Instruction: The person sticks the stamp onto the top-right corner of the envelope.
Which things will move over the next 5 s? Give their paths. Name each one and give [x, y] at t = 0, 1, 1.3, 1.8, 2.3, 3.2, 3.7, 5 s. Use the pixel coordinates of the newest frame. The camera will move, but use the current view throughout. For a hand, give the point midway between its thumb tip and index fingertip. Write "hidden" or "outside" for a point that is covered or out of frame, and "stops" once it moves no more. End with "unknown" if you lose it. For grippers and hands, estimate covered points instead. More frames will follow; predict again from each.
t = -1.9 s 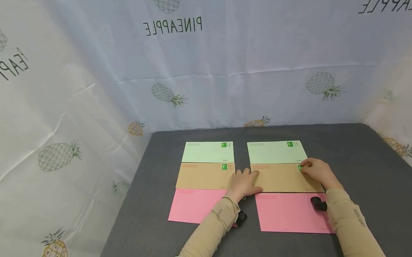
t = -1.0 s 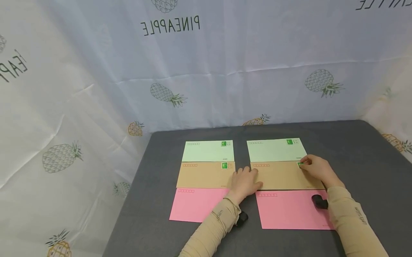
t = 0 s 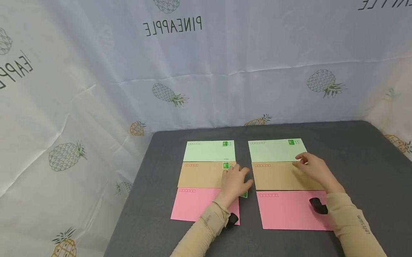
green postage stamp: [244, 194] [244, 194] [244, 194] [243, 193] [244, 193] [244, 193] [242, 195] [226, 193]
left hand: [251, 177] [208, 194] [200, 201] [191, 204] stops
right hand: [296, 162] [253, 180] [246, 189] [245, 193] [246, 194] [246, 194] [244, 194] [228, 193]

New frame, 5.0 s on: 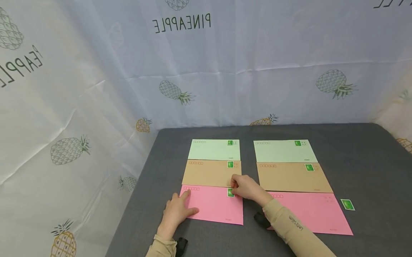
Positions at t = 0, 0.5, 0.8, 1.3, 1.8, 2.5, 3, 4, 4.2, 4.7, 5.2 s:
left hand: [193, 203] [193, 203] [193, 204] [193, 204] [193, 204] [193, 204] [196, 200] [233, 186] [243, 187] [266, 197] [282, 205]
right hand: [233, 193] [233, 194] [233, 194] [233, 195] [233, 196] [232, 196] [232, 195] [268, 186] [282, 186] [320, 187] [344, 196]

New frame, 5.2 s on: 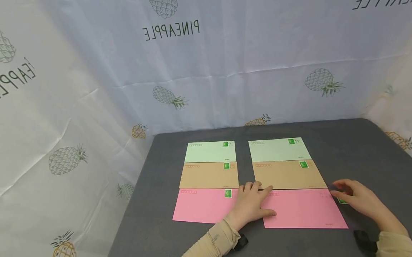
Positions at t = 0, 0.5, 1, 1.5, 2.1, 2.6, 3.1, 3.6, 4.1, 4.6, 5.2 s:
green postage stamp: [342, 199] [342, 198] [341, 198] [342, 199] [332, 195] [315, 192] stops
right hand: [336, 190] [343, 195] [344, 198] [346, 198] [336, 192] [318, 191] [318, 191] [317, 192] [317, 194] stops

